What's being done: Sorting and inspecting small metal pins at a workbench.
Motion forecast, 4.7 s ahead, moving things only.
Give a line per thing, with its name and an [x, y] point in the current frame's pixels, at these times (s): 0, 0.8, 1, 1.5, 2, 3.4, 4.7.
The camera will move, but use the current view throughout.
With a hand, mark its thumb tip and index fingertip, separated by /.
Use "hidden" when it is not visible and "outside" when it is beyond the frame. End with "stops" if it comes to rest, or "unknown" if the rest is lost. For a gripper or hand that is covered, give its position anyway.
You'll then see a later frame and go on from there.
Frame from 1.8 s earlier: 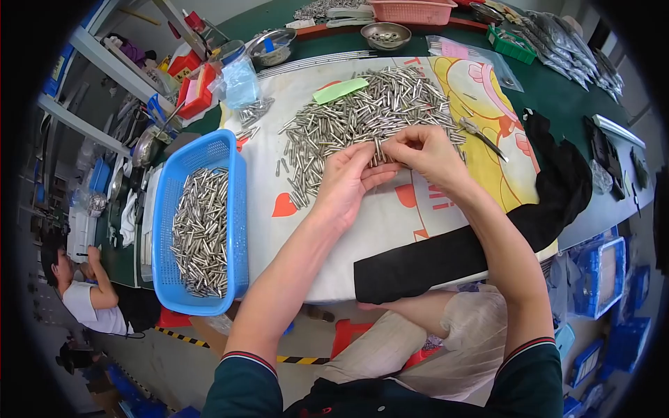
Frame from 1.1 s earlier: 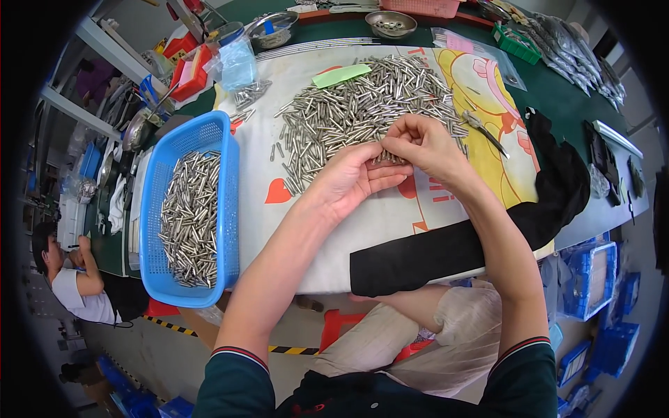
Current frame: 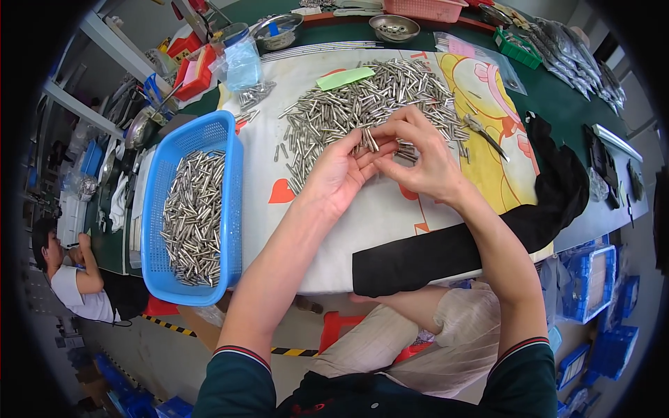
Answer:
handful of metal pins: [369, 140] [371, 143] [368, 144] [372, 155] [375, 158] hidden hidden
left hand: [354, 128]/[376, 131] [362, 133]/[378, 135] [358, 134]/[373, 135] [371, 137]/[382, 140] [374, 135]/[386, 137] [145, 168]/[133, 153] [379, 139]/[386, 130]
right hand: [381, 159]/[378, 134] [392, 137]/[390, 129] [388, 148]/[379, 138] [384, 159]/[376, 147] [389, 147]/[394, 141] [404, 123]/[408, 122] [387, 136]/[383, 127]

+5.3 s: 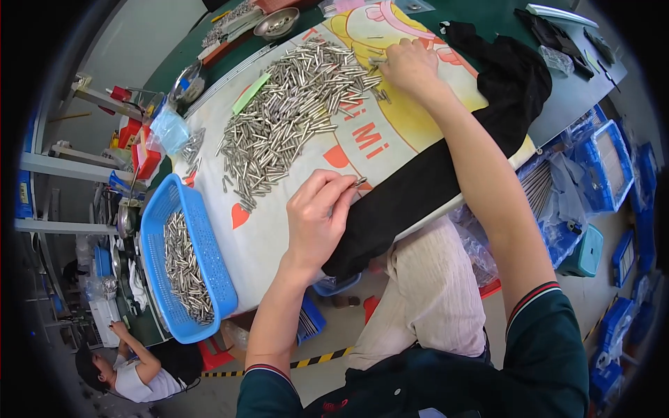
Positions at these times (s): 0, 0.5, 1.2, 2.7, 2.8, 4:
metal scraper tool with wrapped handle: [403, 86] [412, 115] [428, 169] [423, 172] [429, 169] hidden
single metal pin: [360, 182] [371, 199] [369, 200] [373, 200] stops
left hand: [346, 188]/[347, 180] [363, 204]/[364, 200] stops
right hand: [388, 66]/[390, 58] [401, 91]/[406, 116] [457, 101]/[427, 173] [411, 126]/[414, 176] [420, 120]/[417, 171] unknown

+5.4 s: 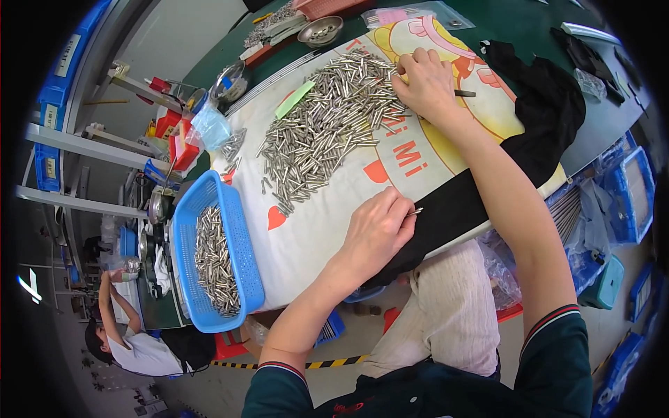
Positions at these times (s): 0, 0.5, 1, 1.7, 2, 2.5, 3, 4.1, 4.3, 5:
single metal pin: [417, 211] [251, 206] hidden hidden hidden hidden hidden hidden hidden hidden
left hand: [404, 216]/[403, 212] [245, 223]/[239, 217] outside outside outside [294, 177]/[314, 175] [351, 140]/[351, 132] [343, 138]/[347, 131] [347, 141]/[352, 132] [356, 134]/[354, 123]
right hand: [395, 76]/[402, 69] [390, 79]/[394, 76] [366, 119]/[365, 116] [368, 121]/[368, 117] [367, 124]/[368, 121] [366, 110]/[367, 108] [372, 97]/[372, 97] [363, 138]/[366, 135] [376, 136]/[379, 132] [389, 123]/[388, 120]

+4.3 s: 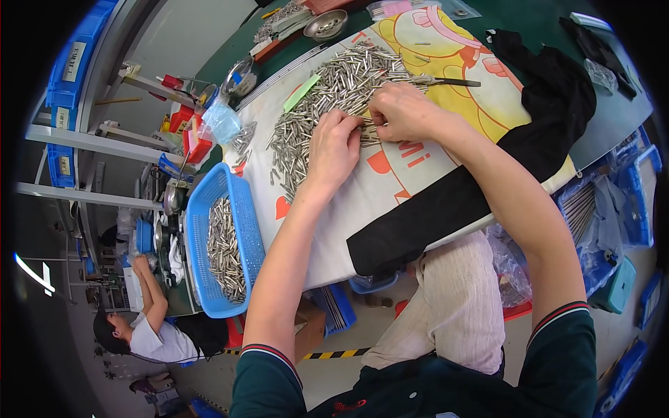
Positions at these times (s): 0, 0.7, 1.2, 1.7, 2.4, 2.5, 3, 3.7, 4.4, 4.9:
left hand: [353, 132]/[357, 123] [361, 125]/[360, 114] [356, 119]/[359, 116] [344, 125]/[347, 118] [357, 181]/[360, 172] [358, 181]/[360, 173] [358, 182]/[361, 174] [358, 181]/[361, 174] [369, 178]/[369, 168] [367, 178]/[364, 169]
right hand: [381, 127]/[384, 123] [394, 113]/[393, 111] [391, 117]/[389, 112] [389, 115]/[384, 112] [378, 120]/[378, 117] [370, 133]/[371, 130] [368, 140]/[369, 135] stops

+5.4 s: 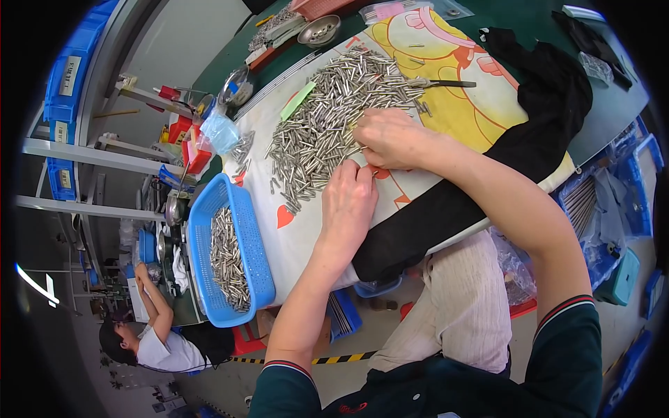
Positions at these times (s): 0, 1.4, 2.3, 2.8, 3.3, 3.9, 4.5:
handful of metal pins: [374, 171] hidden [377, 172] [362, 157] [348, 151] [316, 145] [288, 148]
left hand: [366, 182]/[363, 177] [356, 160]/[354, 159] [371, 176]/[370, 170] [361, 161]/[366, 161] [349, 154]/[358, 146] [317, 149]/[321, 136] [286, 155]/[292, 142]
right hand: [370, 149]/[371, 144] [372, 146]/[373, 141] [372, 144]/[375, 141] [372, 145]/[374, 141] [351, 130]/[356, 124] [367, 137]/[373, 134] [343, 152]/[345, 150]

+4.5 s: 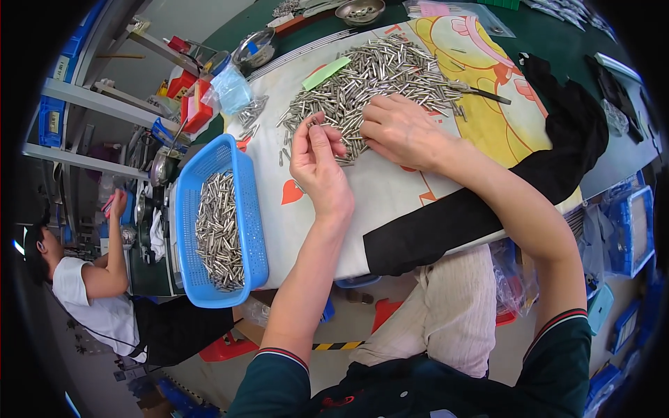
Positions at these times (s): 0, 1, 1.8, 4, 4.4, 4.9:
handful of metal pins: [317, 119] [353, 126] [355, 127] [378, 148] stops
left hand: [313, 126]/[321, 113] [350, 133]/[349, 118] [347, 138]/[346, 120] [361, 142]/[381, 141] stops
right hand: [371, 137]/[373, 135] [361, 126]/[363, 117] [358, 129]/[357, 120] [367, 137]/[382, 137] [368, 140]/[380, 138] [369, 142]/[381, 138]

